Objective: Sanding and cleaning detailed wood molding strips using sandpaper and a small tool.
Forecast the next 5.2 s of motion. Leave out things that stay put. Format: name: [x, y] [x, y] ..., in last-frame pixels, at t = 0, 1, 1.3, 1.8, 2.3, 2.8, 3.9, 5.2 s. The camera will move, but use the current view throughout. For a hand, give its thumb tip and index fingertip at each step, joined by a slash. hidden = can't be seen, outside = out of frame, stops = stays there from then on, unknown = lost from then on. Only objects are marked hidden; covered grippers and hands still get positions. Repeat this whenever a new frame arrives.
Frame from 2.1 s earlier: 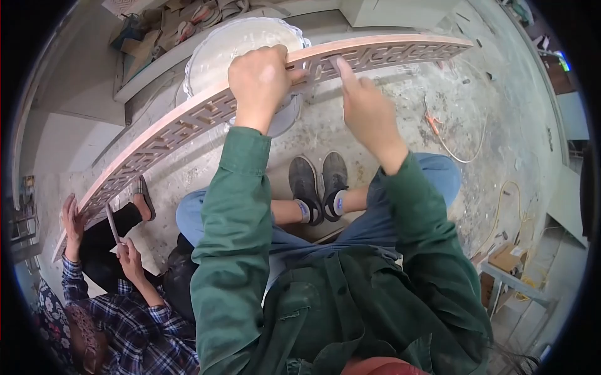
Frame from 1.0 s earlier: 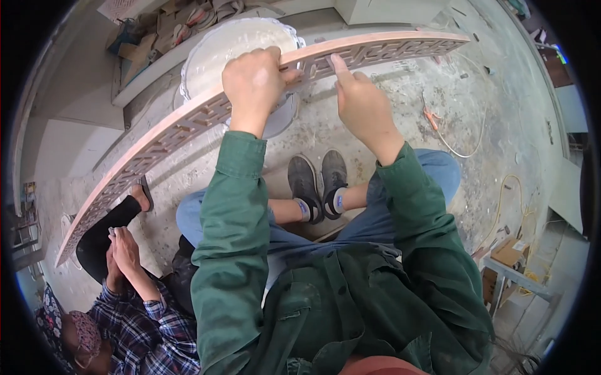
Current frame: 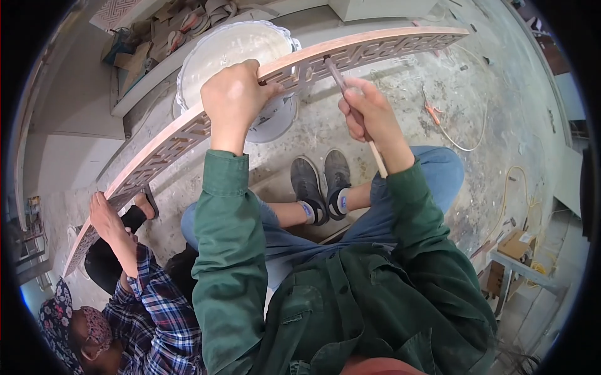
long wooden lattice molding strip: [246, 91] [246, 86] [239, 97] [239, 97] [239, 97] [239, 97] [239, 97] [234, 101]
sandpaper-wrapped stick: [353, 109] [359, 171] [348, 167] [327, 190] [324, 175] [392, 106] [355, 119] [329, 122]
left hand: [276, 91]/[252, 86] [272, 85]/[257, 63] [324, 155]/[321, 144] [308, 176]/[321, 165] [304, 174]/[309, 155] unknown
right hand: [349, 91]/[341, 84] [358, 171]/[357, 159] [347, 175]/[354, 155] [342, 208]/[332, 186] [335, 196]/[329, 171] [394, 115]/[391, 98] [357, 128]/[357, 112] [334, 133]/[332, 117]

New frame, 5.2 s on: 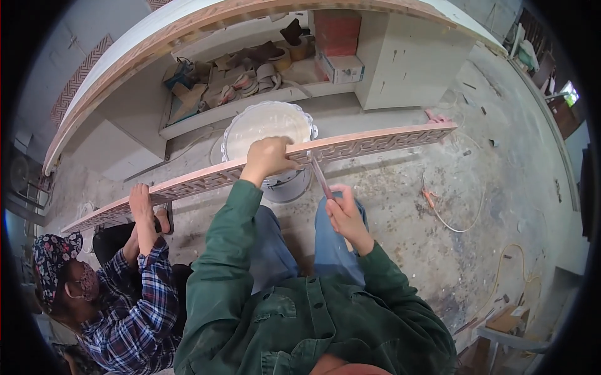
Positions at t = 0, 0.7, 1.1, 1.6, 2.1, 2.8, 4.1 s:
long wooden lattice molding strip: [265, 163] [253, 166] [245, 166] [249, 164] [250, 165] [263, 161] [265, 159]
sandpaper-wrapped stick: [328, 193] [334, 184] [329, 181] [329, 183] [329, 183] [322, 182] [320, 182]
right hand: [329, 202]/[331, 190] [337, 196]/[339, 185] [332, 194]/[333, 182] [324, 174]/[325, 166] [322, 165]/[323, 159] [319, 170]/[320, 165] [316, 168]/[318, 164]

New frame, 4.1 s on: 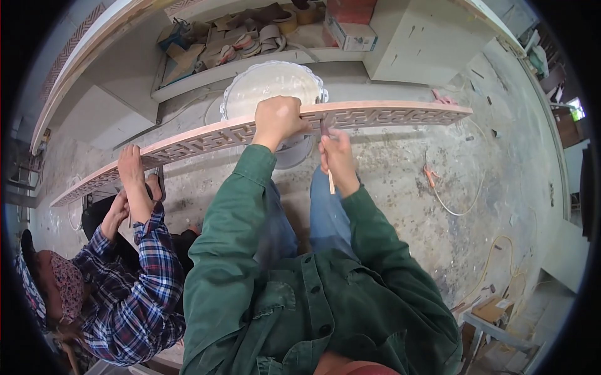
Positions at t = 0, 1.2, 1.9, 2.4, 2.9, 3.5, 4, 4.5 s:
sandpaper-wrapped stick: [327, 152] [328, 152] [328, 159] [327, 149] [325, 152] [324, 154] [325, 162] [326, 168]
right hand: [324, 137]/[325, 133] [325, 136]/[328, 132] [325, 146]/[325, 144] [325, 137]/[321, 136] [321, 138]/[317, 139] [323, 139]/[316, 140] [324, 152]/[315, 151] [324, 156]/[314, 156]

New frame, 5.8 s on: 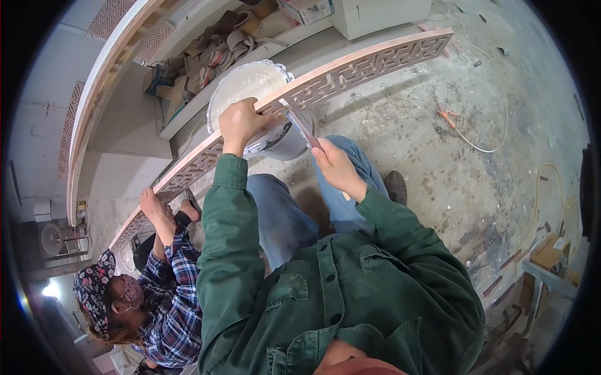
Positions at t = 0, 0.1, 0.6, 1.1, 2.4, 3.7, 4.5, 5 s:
long wooden lattice molding strip: [250, 120] [250, 120] [250, 119] [250, 119] [250, 120] [246, 121] [248, 124] [243, 133]
sandpaper-wrapped stick: [314, 144] [311, 141] [299, 125] [302, 127] [314, 162] [308, 146] [310, 143] [315, 133]
left hand: [275, 118]/[256, 114] [276, 116]/[256, 113] [276, 117]/[258, 112] [275, 117]/[259, 113] [274, 117]/[258, 110] [274, 117]/[261, 105] [278, 113]/[264, 109] [285, 112]/[275, 105]
right hand: [314, 151]/[314, 148] [310, 144]/[311, 142] [292, 121]/[295, 120] [297, 125]/[301, 124] [309, 159]/[307, 153] [308, 151]/[301, 131] [308, 148]/[302, 127] [305, 130]/[300, 108]

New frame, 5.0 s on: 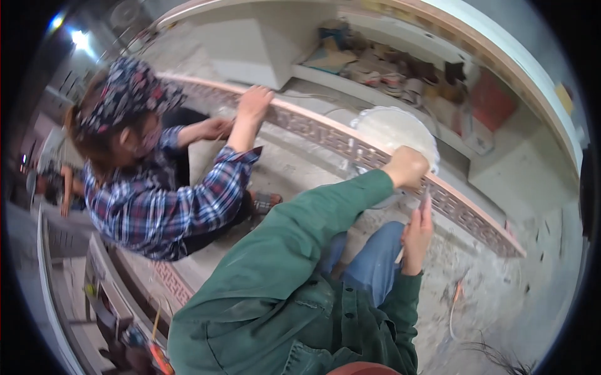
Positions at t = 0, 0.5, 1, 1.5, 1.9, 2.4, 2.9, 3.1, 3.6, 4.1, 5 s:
sandpaper-wrapped stick: [417, 221] [421, 215] [424, 212] [422, 214] [421, 212] [417, 215] [420, 208] [423, 211] [418, 212] [419, 209] [408, 224]
right hand: [416, 213]/[427, 198] [418, 211]/[427, 194] [422, 210]/[431, 194] [420, 214]/[429, 197] [418, 209]/[424, 194] [417, 211]/[423, 196] [422, 201]/[430, 186] [420, 208]/[428, 192] [418, 210]/[425, 195] [416, 210]/[423, 196] [409, 217]/[416, 202]

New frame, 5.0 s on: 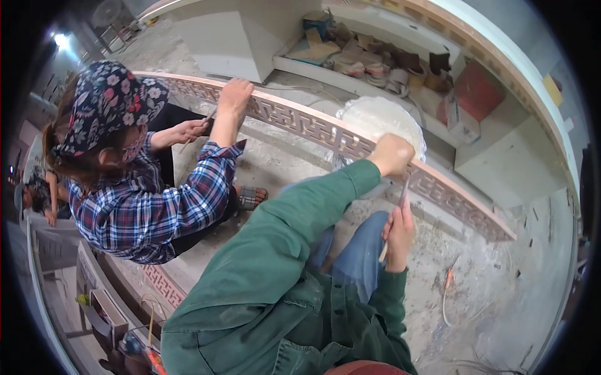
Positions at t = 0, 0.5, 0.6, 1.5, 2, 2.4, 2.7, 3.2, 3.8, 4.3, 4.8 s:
long wooden lattice molding strip: [361, 148] [374, 149] stops
sandpaper-wrapped stick: [397, 213] [398, 199] [397, 202] [400, 206] [395, 201] [394, 202] [397, 200] [398, 202] [398, 199] [390, 203] [392, 201]
left hand: [401, 171]/[401, 160] [399, 168]/[398, 156] [399, 169]/[398, 156] [392, 167]/[396, 153] [392, 164]/[396, 150] [388, 165]/[387, 152] [388, 167]/[391, 154] [390, 164]/[392, 152] stops
right hand: [398, 206]/[404, 191] [397, 194]/[403, 180] [396, 196]/[404, 181] [394, 215]/[407, 197] [391, 211]/[402, 188] [393, 206]/[404, 182] [399, 201]/[409, 177] [396, 206]/[408, 182] [397, 203]/[409, 178] [387, 205]/[403, 182] [387, 195]/[401, 179]

